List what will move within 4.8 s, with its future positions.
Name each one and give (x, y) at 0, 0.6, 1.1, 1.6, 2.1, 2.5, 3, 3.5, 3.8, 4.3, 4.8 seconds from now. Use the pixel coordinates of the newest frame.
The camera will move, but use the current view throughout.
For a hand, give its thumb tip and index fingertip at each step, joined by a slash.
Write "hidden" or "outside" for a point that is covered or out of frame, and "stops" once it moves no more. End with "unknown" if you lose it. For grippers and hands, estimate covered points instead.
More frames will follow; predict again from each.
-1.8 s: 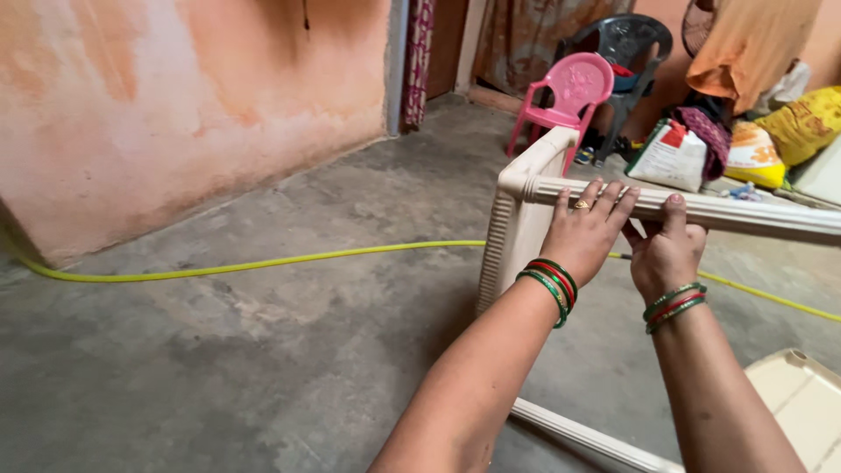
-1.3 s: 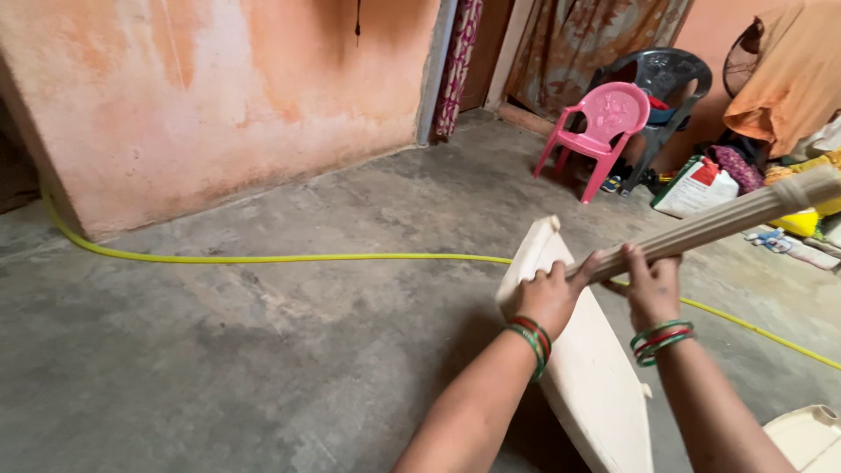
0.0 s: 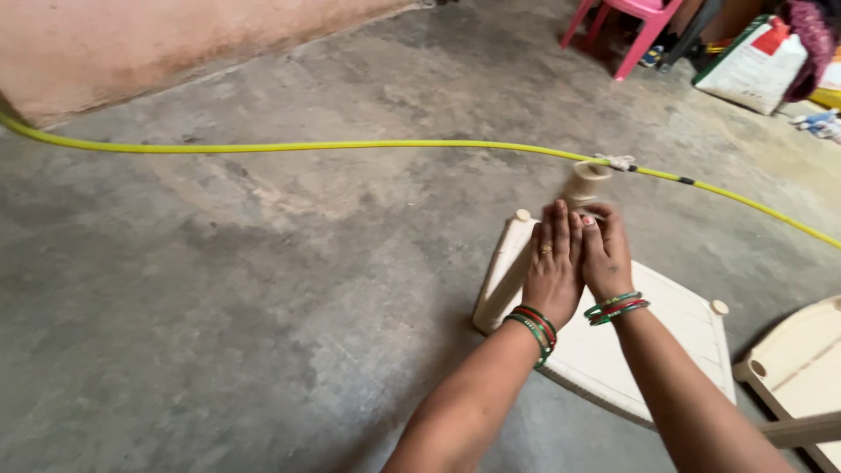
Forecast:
beige plastic shelf tray: (618, 322) (613, 311) (613, 311) (612, 302) (586, 295) (583, 283) stops
long ribbed beige plastic leg: (804, 430) (818, 409) (818, 409) outside (805, 385) (799, 363) (808, 348) (814, 343) (817, 342) (802, 352) (808, 367)
long ribbed beige plastic leg: (559, 230) (537, 223) (537, 223) (531, 213) (538, 201) stops
left hand: (575, 254)/(572, 213) (613, 295)/(635, 261) (592, 348)/(593, 336) (540, 355)/(550, 337) (566, 365)/(569, 347) (634, 411)/(647, 388) (630, 407)/(652, 385) (637, 399)/(660, 378) (636, 378)/(670, 373) (641, 376)/(677, 377) (657, 409)/(669, 375)
right hand: (586, 220)/(591, 205) (640, 273)/(629, 265) (641, 382)/(651, 370) (639, 409)/(647, 395) (616, 400)/(616, 396) (696, 373)/(720, 390) (706, 386)/(714, 378) (699, 365)/(712, 368) (704, 363)/(715, 366) (705, 372)/(716, 367) (704, 368)/(722, 376)

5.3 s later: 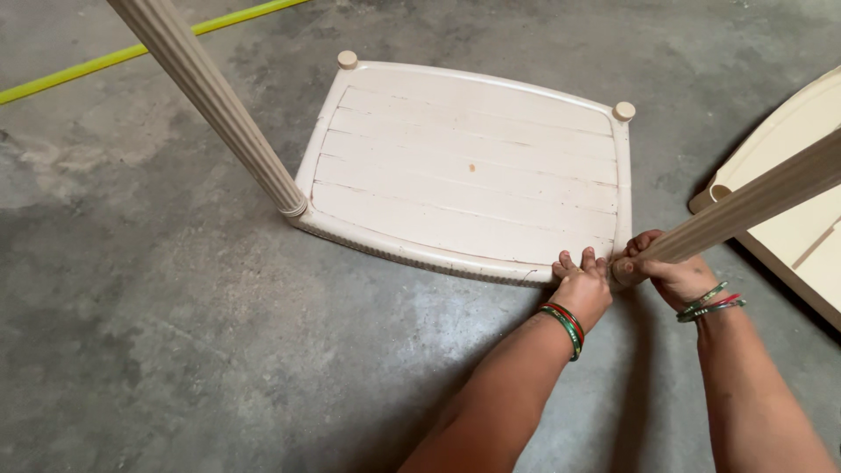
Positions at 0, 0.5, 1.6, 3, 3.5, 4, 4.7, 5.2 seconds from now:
beige plastic shelf tray: (469, 168) (462, 170) (483, 184) (483, 184) (483, 184) (483, 184) (452, 202) (468, 194)
long ribbed beige plastic leg: (749, 210) (770, 209) outside outside stops
long ribbed beige plastic leg: (210, 95) (210, 95) (210, 95) (210, 95) (210, 95) (210, 95) (204, 32) outside
left hand: (588, 293)/(597, 261) (583, 295)/(592, 268) (706, 344)/(743, 313) (664, 295)/(696, 250) (359, 191)/(365, 139) (272, 133)/(218, 57) (305, 115)/(241, 17) (338, 93)/(329, 24)
right hand: (634, 263)/(641, 251) (633, 246)/(648, 245) (762, 339)/(812, 346) (659, 300)/(707, 261) (405, 221)/(416, 159) (227, 25)/outside outside outside

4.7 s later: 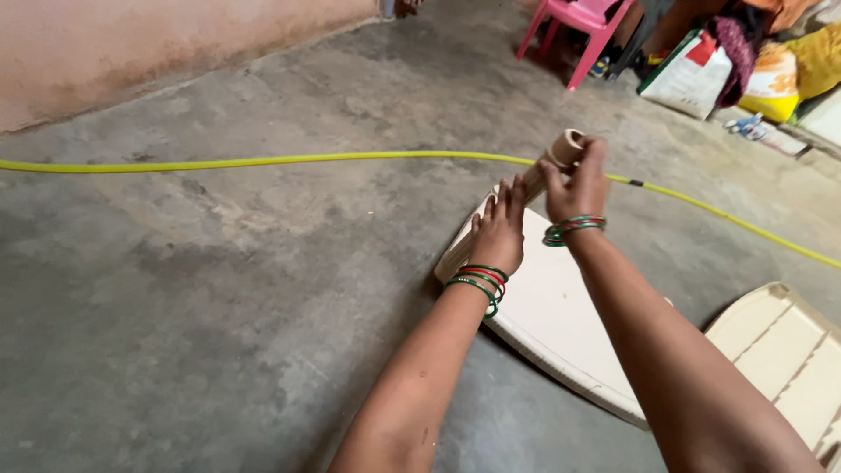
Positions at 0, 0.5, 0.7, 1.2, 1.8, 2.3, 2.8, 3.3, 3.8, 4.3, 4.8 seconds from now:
beige plastic shelf tray: (559, 309) (578, 305) (603, 306) (667, 281) (686, 300) (652, 276) (693, 270) (753, 212) (750, 203) (757, 195) (758, 192)
long ribbed beige plastic leg: (523, 188) (692, 207) (834, 237) outside outside outside outside outside outside outside outside
left hand: (519, 233)/(516, 180) (575, 229)/(589, 199) (679, 233)/(702, 207) outside outside (814, 262)/outside outside outside outside outside outside
right hand: (545, 163)/(579, 147) (802, 179)/outside outside outside outside outside outside outside outside (762, 296)/(772, 292) outside

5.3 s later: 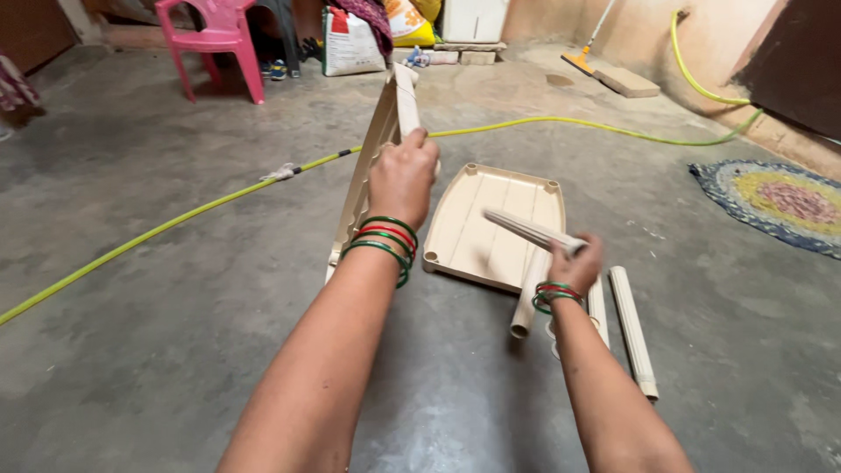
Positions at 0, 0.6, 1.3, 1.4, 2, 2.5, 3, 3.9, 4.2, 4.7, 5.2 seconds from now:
beige plastic shelf tray: (374, 171) (399, 253) (370, 279) (368, 275) (356, 274) (330, 273) (278, 272) (237, 271) stops
beige plastic shelf tray: (497, 226) (497, 226) (497, 226) (497, 226) (497, 226) (497, 226) (497, 226) (497, 226) (497, 226) (486, 205) (461, 222)
long ribbed beige plastic leg: (530, 292) (530, 292) (530, 292) (530, 292) (530, 292) (530, 292) (530, 292) (530, 292) (530, 292) (530, 292) (494, 276)
long ribbed beige plastic leg: (536, 234) (607, 327) (640, 346) stops
left hand: (424, 164)/(428, 156) (489, 266)/(489, 264) (464, 343)/(482, 334) (449, 348)/(465, 337) (369, 347)/(363, 317) (364, 368)/(354, 352) (319, 368)/(305, 349) (411, 310)/(405, 281) (442, 311)/(445, 285) (443, 338)/(445, 304) (434, 330)/(437, 295)
right hand: (551, 242)/(578, 238) (602, 347)/(621, 344) (474, 297)/(461, 305) (457, 299)/(452, 309) (391, 330)/(384, 346) (387, 338)/(384, 359) (326, 349)/(324, 345) (422, 314)/(439, 291) (472, 303)/(471, 309) (487, 298)/(502, 266) (448, 313)/(456, 293)

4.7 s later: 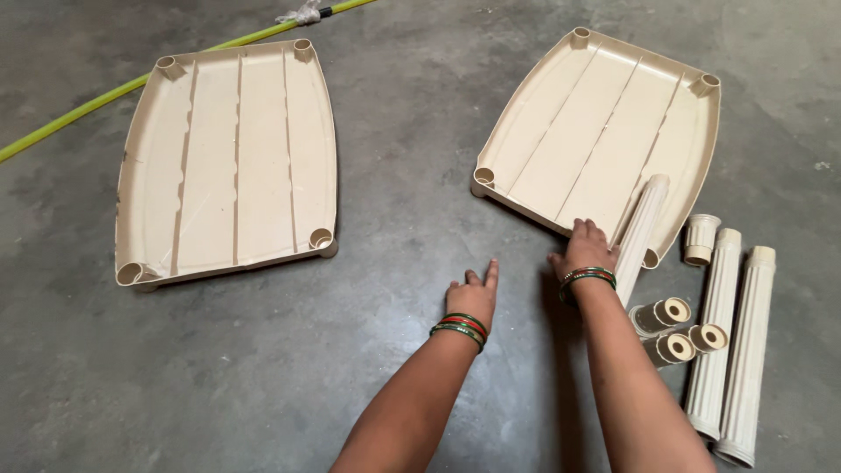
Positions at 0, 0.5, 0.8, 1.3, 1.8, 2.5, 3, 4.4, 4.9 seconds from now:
beige plastic shelf tray: (602, 142) (546, 156) (460, 149) (463, 158) stops
long ribbed beige plastic leg: (637, 243) (591, 267) (529, 251) (507, 231) (524, 258) (632, 288) (645, 273) stops
left hand: (479, 300)/(491, 257) (469, 294)/(482, 250) (445, 282)/(437, 239) (444, 270)/(442, 233) (469, 313)/(470, 271) (638, 359)/(645, 316) (635, 384)/(643, 341) (629, 407)/(642, 389) (607, 349)/(620, 328)
right hand: (549, 257)/(580, 218) (492, 268)/(509, 243) (450, 286)/(449, 245) (517, 303)/(535, 261) (522, 305)/(539, 270) (592, 341)/(596, 312) (661, 352)/(688, 317) (660, 356)/(719, 338) (647, 351)/(724, 315)

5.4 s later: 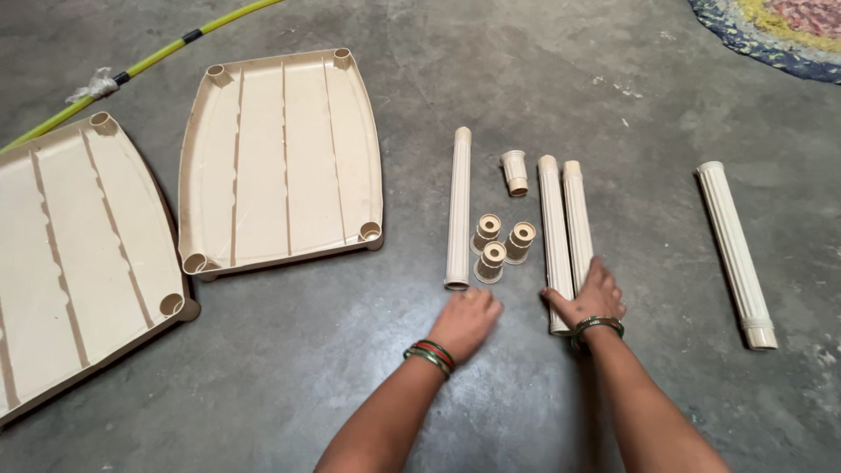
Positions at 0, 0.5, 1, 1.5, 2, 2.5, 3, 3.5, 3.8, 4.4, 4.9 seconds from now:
long ribbed beige plastic leg: (459, 208) (459, 208) (459, 208) (459, 208) (459, 208) (459, 208) (456, 207) (457, 197) (440, 222) stops
long ribbed beige plastic leg: (580, 243) (559, 236) (562, 238) (562, 238) (562, 238) (562, 238) (558, 231) (556, 224) (557, 234) (603, 280) (595, 245)
long ribbed beige plastic leg: (556, 243) (539, 231) (539, 229) (539, 229) (539, 229) (539, 229) (536, 226) (538, 222) (537, 230) (537, 269) (537, 269)
long ribbed beige plastic leg: (736, 255) (736, 255) (717, 261) (590, 195) (522, 218) (525, 228) (520, 222) (519, 215) (515, 226) (510, 253) (510, 253)
short beige plastic foot: (519, 240) (519, 240) (519, 240) (519, 240) (512, 243) (509, 252) (501, 255) stops
left hand: (491, 318)/(495, 310) (547, 324)/(560, 286) (625, 340)/(647, 300) (553, 275)/(558, 239) (518, 281)/(518, 247) (510, 327)/(514, 267) (471, 294)/(463, 256) (471, 305)/(461, 257) (437, 311)/(422, 256) (346, 313)/(345, 257) (477, 302)/(491, 254)
right hand: (545, 296)/(603, 256) (561, 269)/(593, 243) (688, 320)/(728, 322) (581, 261)/(609, 234) (535, 270)/(553, 243) (532, 280)/(552, 256) (519, 287)/(552, 254) (519, 267)/(545, 244) (533, 248)/(555, 237) (424, 251)/(452, 206) (576, 268)/(610, 250)

